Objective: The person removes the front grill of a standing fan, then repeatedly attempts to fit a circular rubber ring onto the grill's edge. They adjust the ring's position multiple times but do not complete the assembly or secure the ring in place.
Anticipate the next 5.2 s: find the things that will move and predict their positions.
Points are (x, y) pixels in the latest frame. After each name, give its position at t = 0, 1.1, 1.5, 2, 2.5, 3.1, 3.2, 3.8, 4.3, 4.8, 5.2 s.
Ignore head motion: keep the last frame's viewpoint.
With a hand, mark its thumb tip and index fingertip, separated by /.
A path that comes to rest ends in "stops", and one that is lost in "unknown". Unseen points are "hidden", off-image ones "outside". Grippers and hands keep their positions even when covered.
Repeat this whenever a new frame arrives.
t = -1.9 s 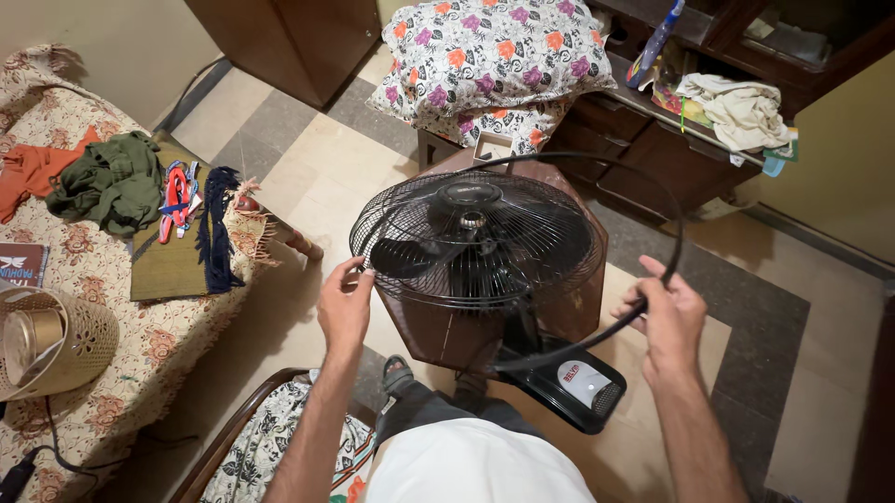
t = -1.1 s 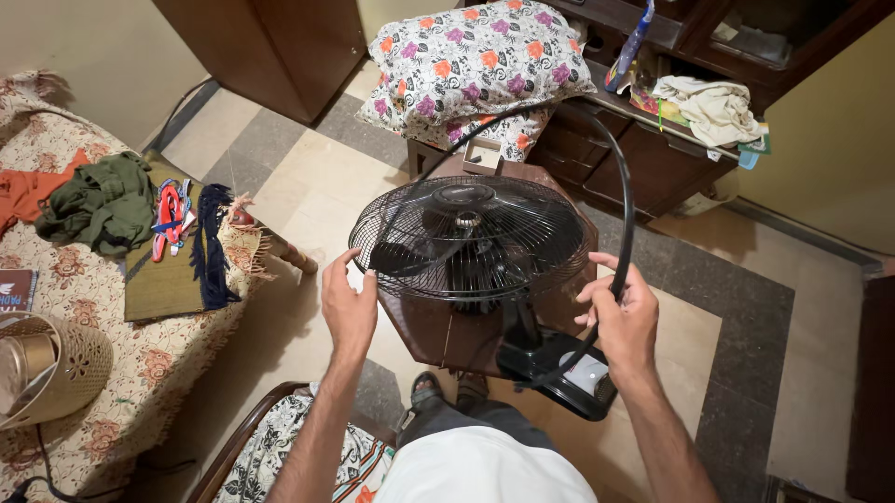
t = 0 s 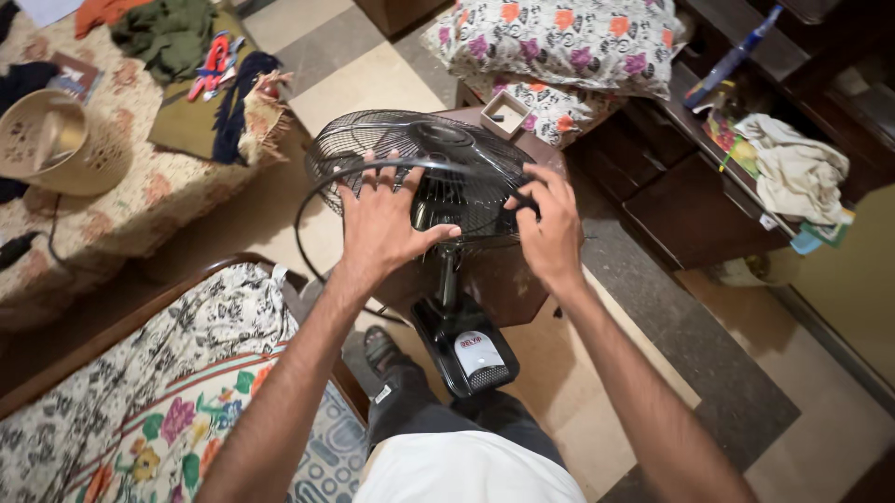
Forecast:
black rubber ring: (420, 189) (401, 229) (394, 230) (375, 242) (375, 246) (377, 277) (379, 286) (377, 278) (376, 293) (377, 341) (375, 354)
black standing fan: (441, 224) (432, 238) (426, 236) (422, 234) (422, 226) (426, 233) (427, 236) stops
wire front fan grill: (436, 161) (419, 179) (406, 179) (402, 176) (396, 169) (404, 177) (404, 179) (408, 182) (413, 188) (414, 193) (416, 198)
left hand: (459, 234)/(417, 159) (399, 270)/(377, 215) (394, 277)/(368, 219) (388, 281)/(373, 225) (387, 280)/(375, 225) (397, 297)/(333, 263) (412, 317)/(340, 294) (458, 378)/(418, 308) (464, 384)/(422, 316) (447, 338)/(436, 298) (450, 351)/(414, 291)
right hand: (528, 209)/(515, 204) (450, 225)/(456, 217) (435, 223)/(447, 214) (439, 252)/(434, 197) (438, 269)/(432, 209) (437, 270)/(439, 210) (437, 269)/(439, 212) (434, 282)/(443, 215) (439, 301)/(451, 238) (446, 316)/(454, 256) (448, 319)/(455, 258)

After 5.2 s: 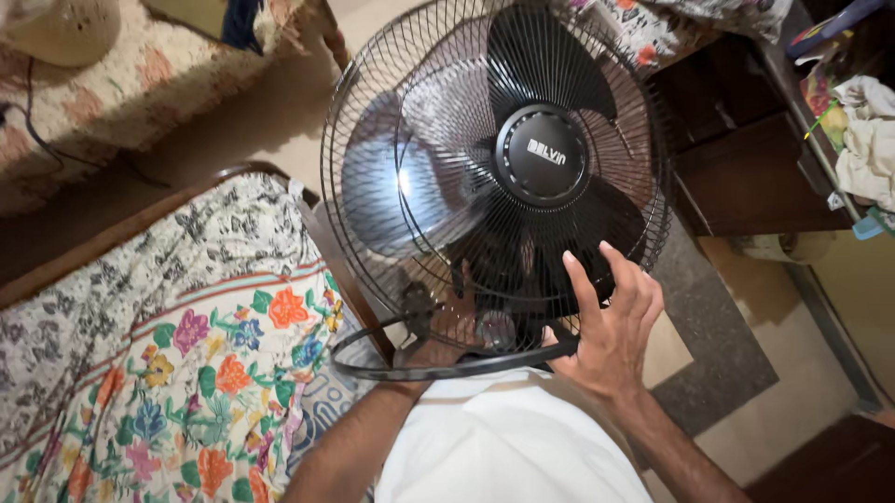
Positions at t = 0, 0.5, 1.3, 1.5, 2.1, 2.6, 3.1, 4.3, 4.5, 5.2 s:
black rubber ring: (454, 361) (474, 355) (496, 356) (492, 350) (469, 250) (467, 246) (493, 239) (511, 151) (513, 160) (560, 196)
black standing fan: (494, 207) (487, 207) (487, 213) (489, 211) (490, 200) (489, 200) (495, 201) (494, 190) stops
wire front fan grill: (520, 168) (538, 168) (539, 166) (542, 162) (527, 134) (529, 126) (548, 127) (539, 115) stops
left hand: (500, 334)/(466, 263) (480, 320)/(456, 262) (423, 325)/(431, 305) (363, 296)/(362, 270) (395, 209)/(336, 162) (371, 182)/(333, 160) (441, 277)/(365, 212) (470, 216)/(385, 150) (473, 220)/(380, 157) (419, 206)/(393, 164)
right hand: (543, 324)/(569, 255) (554, 326)/(586, 251) (570, 316)/(596, 236) (575, 310)/(602, 231) (549, 247)/(577, 176) (563, 237)/(591, 171) (595, 231)/(610, 167) (615, 181)/(621, 140) (622, 190)/(621, 144) (666, 207)/(671, 184)

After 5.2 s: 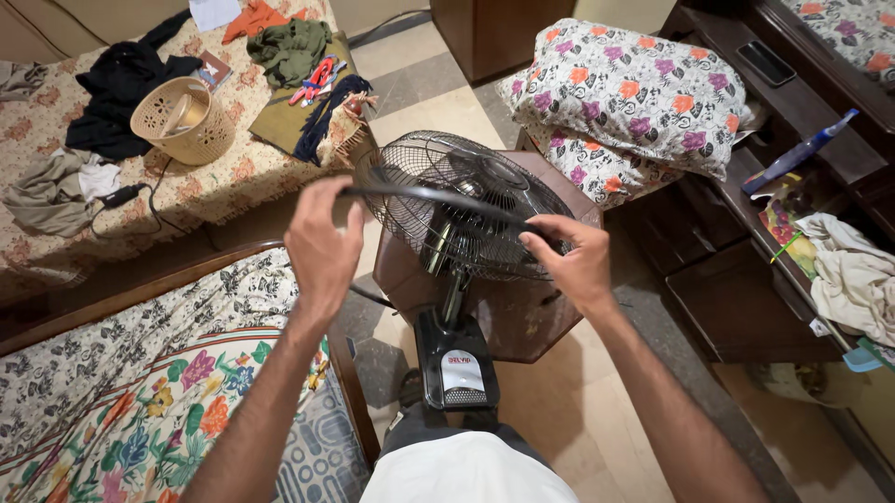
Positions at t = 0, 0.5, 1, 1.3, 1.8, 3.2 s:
black rubber ring: (447, 217) (416, 100) (436, 180) (458, 210) (461, 185) hidden
wire front fan grill: (478, 189) (478, 189) (478, 189) (478, 189) (474, 181) (548, 185)
left hand: (357, 208)/(346, 182) outside (370, 90)/(372, 51) (383, 163)/(386, 122) (400, 189)/(406, 161) (679, 347)/(675, 314)
right hand: (526, 237)/(530, 223) (570, 182)/(581, 165) (555, 195)/(564, 181) (566, 221)/(574, 210) (562, 246)/(569, 232) (766, 335)/(752, 325)

